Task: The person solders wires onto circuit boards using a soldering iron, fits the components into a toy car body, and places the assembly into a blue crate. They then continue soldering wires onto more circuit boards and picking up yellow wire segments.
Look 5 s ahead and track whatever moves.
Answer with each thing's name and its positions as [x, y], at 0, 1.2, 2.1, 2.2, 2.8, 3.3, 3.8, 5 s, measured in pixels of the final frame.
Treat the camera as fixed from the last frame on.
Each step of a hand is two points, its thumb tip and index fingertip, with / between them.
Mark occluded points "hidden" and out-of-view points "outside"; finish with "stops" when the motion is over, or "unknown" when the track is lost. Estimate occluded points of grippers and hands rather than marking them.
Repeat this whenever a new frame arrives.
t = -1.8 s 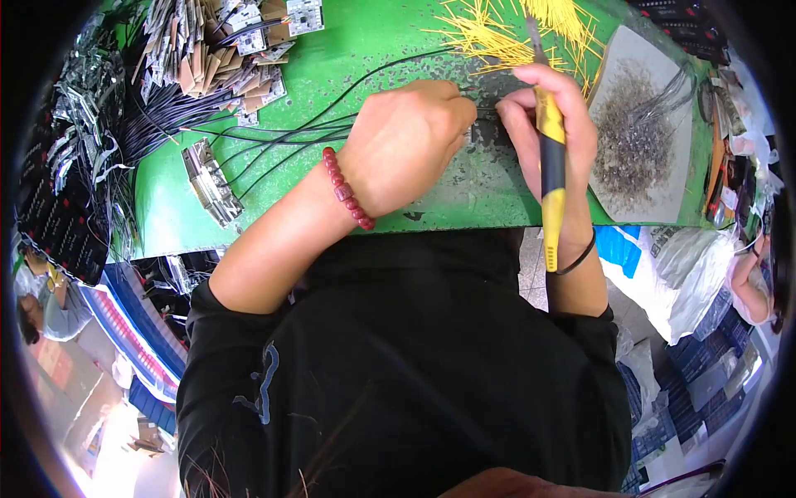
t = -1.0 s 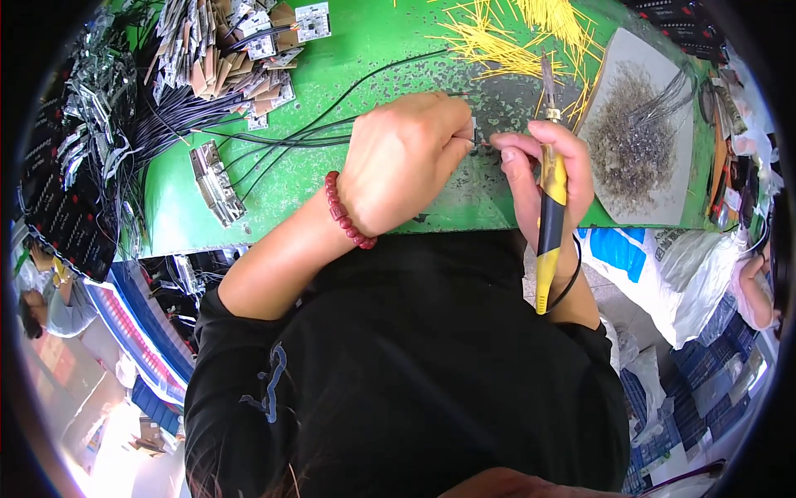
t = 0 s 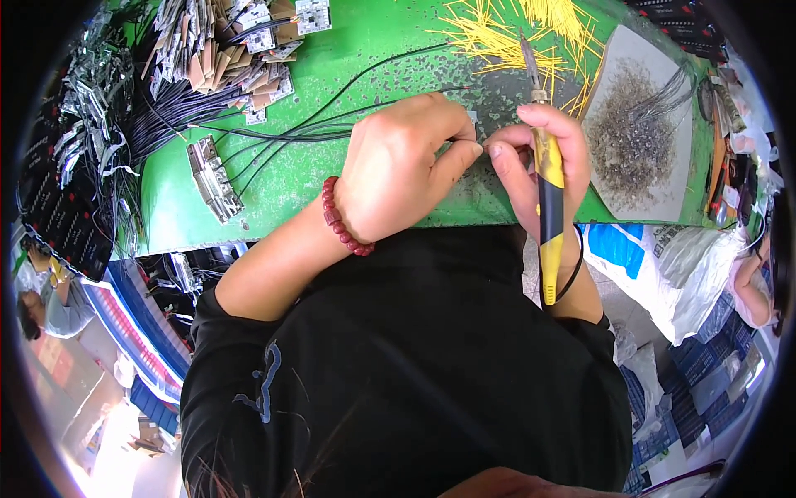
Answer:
yellow and black soldering iron: [549, 172] [573, 194] [575, 193] [574, 193] [594, 210] [676, 221] [677, 218] [571, 190]
left hand: [461, 147]/[457, 142] [457, 120]/[448, 120] [459, 118]/[448, 118] [459, 118]/[448, 118] [460, 114]/[449, 114] [447, 120]/[441, 121] [445, 121]/[439, 122] [458, 116]/[449, 116]
right hand: [491, 144]/[521, 103] [539, 178]/[553, 163] [544, 176]/[558, 161] [545, 176]/[558, 163] [566, 191]/[579, 175] [671, 191]/[674, 190] [671, 185]/[675, 186] [541, 178]/[555, 165]

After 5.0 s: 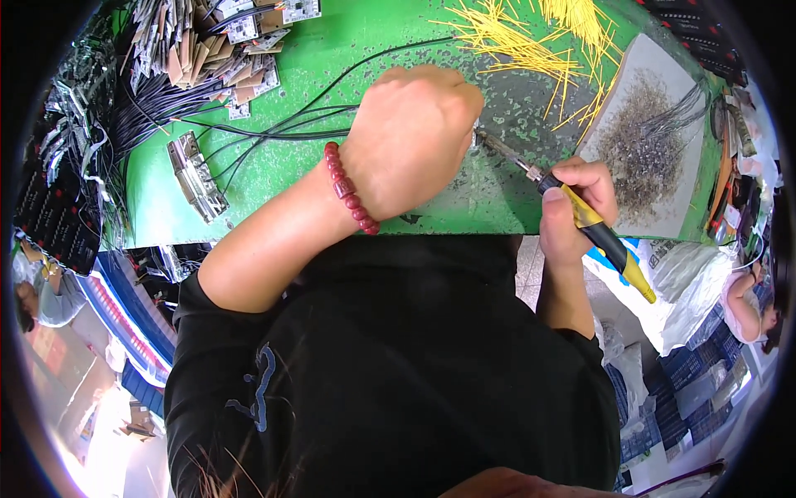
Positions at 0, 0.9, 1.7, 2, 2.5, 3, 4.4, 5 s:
yellow and black soldering iron: [575, 207] [574, 207] [584, 212] [582, 209] [583, 204] [547, 158] [517, 173] [521, 175]
long black wire: [341, 76] [341, 76] [341, 76] [319, 95] [292, 112] [291, 142] [313, 140] [308, 137]
left hand: [460, 117]/[450, 117] [459, 117]/[450, 117] [458, 126]/[450, 120] [439, 82]/[434, 76] [416, 37]/[407, 31] [438, 136]/[444, 123] [444, 131]/[451, 118] [442, 124]/[453, 109]
right hand: [545, 191]/[560, 177] [546, 192]/[563, 177] [560, 191]/[584, 172] [558, 192]/[581, 173] [557, 188]/[579, 163] [487, 115]/[516, 86] [488, 148]/[493, 121] [481, 148]/[490, 120]

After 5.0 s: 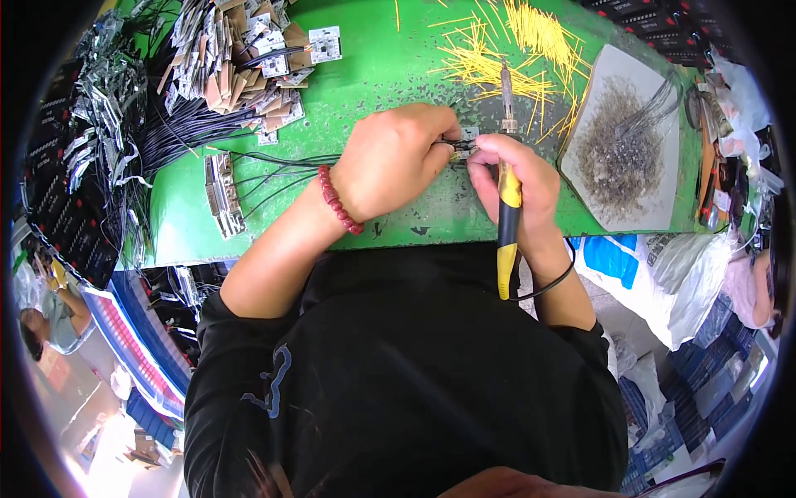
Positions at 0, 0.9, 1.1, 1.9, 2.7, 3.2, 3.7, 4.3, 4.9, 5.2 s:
yellow and black soldering iron: [510, 183] [538, 161] [544, 174] [534, 169] [484, 160] [623, 202] [670, 225] [670, 220] [573, 218] [556, 211]
long black wire: [327, 162] [321, 167] [321, 163] [329, 147] [344, 139] [361, 130] [346, 137] [345, 137] [357, 132] [354, 135]
left hand: [440, 146]/[448, 133] [447, 144]/[445, 139] [448, 142]/[443, 139] [453, 156]/[447, 155] [448, 161]/[444, 157] [443, 149]/[444, 144] [429, 156]/[431, 153] [431, 154]/[431, 151] [442, 150]/[440, 145] [441, 150]/[440, 146]
right hand: [474, 165]/[479, 139] [478, 141]/[500, 97] [485, 150]/[513, 115] [472, 154]/[495, 110] [467, 154]/[448, 133] [624, 193]/[611, 143] [665, 198]/[667, 198] [663, 191]/[666, 191] [553, 206]/[561, 194] [528, 200]/[540, 186]

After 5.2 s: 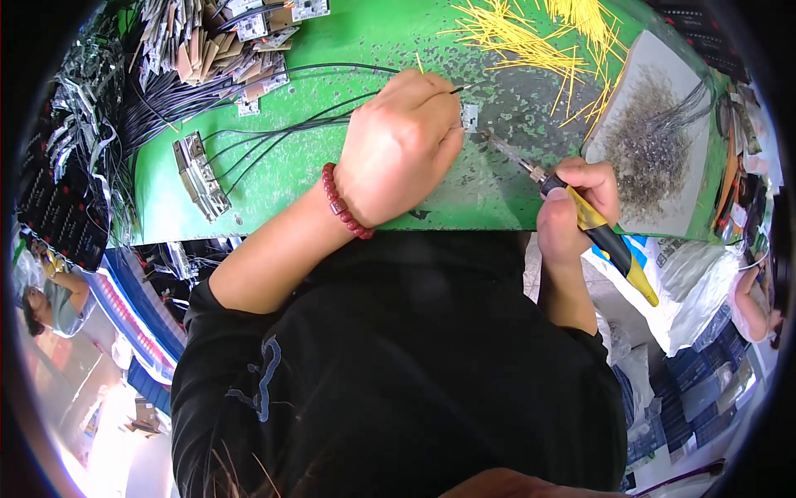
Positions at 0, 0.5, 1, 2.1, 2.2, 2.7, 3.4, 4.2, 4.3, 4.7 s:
yellow and black soldering iron: [578, 209] [575, 203] [581, 206] [577, 199] [578, 199] [574, 197] [586, 202] [556, 141] [542, 149] [555, 154]
long black wire: [348, 102] [347, 101] [347, 102] [323, 85] [323, 83] [324, 81] [324, 80] [310, 78] [311, 79] [319, 86]
left hand: [451, 123]/[451, 119] [455, 122]/[454, 115] [454, 120]/[450, 119] [454, 116]/[440, 112] [455, 117]/[441, 111] [457, 117]/[442, 111] [458, 113]/[438, 108] [459, 122]/[448, 109] [461, 116]/[451, 104] [461, 109]/[452, 101]
right hand: [549, 193]/[563, 176] [543, 186]/[561, 172] [553, 190]/[567, 173] [548, 182]/[563, 167] [547, 183]/[563, 167] [541, 177]/[557, 164] [567, 182]/[584, 158] [509, 103]/[514, 64] [495, 111]/[507, 72] [501, 115]/[524, 80]

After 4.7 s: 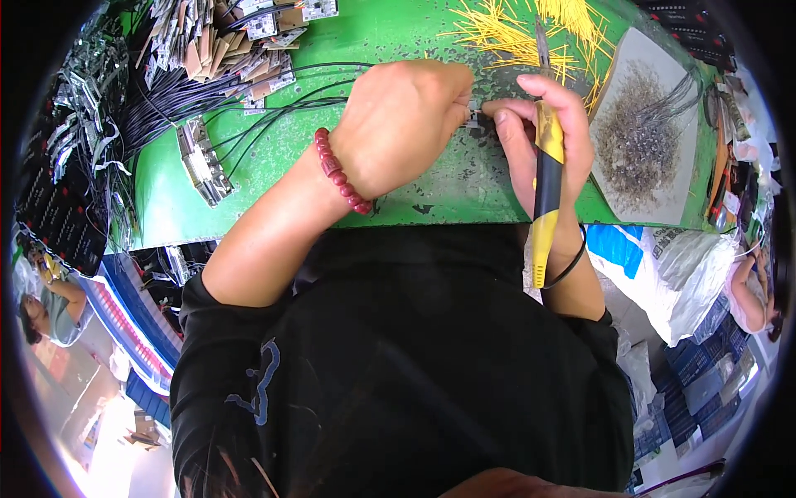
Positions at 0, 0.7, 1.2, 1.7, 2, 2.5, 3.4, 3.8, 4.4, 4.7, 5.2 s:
yellow and black soldering iron: [549, 147] [570, 160] [580, 197] [569, 193] [567, 193] [581, 197] [579, 194] [575, 188] [566, 183] [573, 188] [573, 182]
left hand: [459, 108]/[450, 101] [451, 112]/[445, 109] [453, 112]/[439, 111] [450, 110]/[439, 107] stops
right hand: [497, 113]/[517, 79] [532, 117]/[537, 85] [555, 177]/[566, 155] [534, 172]/[550, 158] [531, 174]/[547, 157] [556, 184]/[571, 165] [553, 176]/[568, 158] [547, 173]/[562, 156] [530, 169]/[552, 152] [545, 172]/[563, 158] [539, 162]/[566, 144]

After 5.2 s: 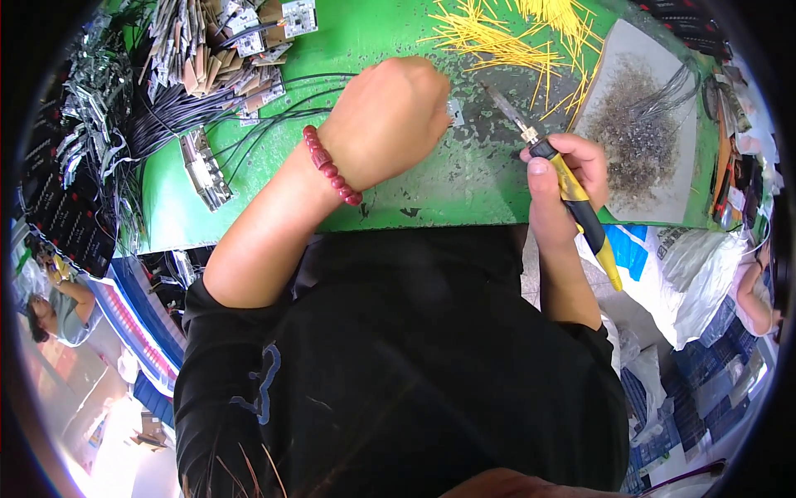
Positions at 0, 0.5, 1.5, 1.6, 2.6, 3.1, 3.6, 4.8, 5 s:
yellow and black soldering iron: [562, 178] [559, 165] [572, 160] [570, 159] [692, 245] [684, 91] [623, 23] [572, 157] [562, 163]
black toy car body: hidden hidden hidden hidden hidden [437, 0] [434, 4] [396, 19] [396, 19]
small square circuit board: [454, 113] [463, 125] [469, 136] stops
long black wire: [313, 96] [310, 120] [350, 102] [350, 102] [350, 102] [350, 102] hidden hidden hidden
left hand: [433, 109]/[422, 108] [444, 129]/[431, 127] unknown
right hand: [526, 160]/[554, 140] [524, 148]/[546, 119] [551, 121]/[557, 92] [550, 121]/[556, 92] [663, 180]/[695, 153] [654, 23]/outside outside [506, 124]/[538, 98] [504, 131]/[534, 108]

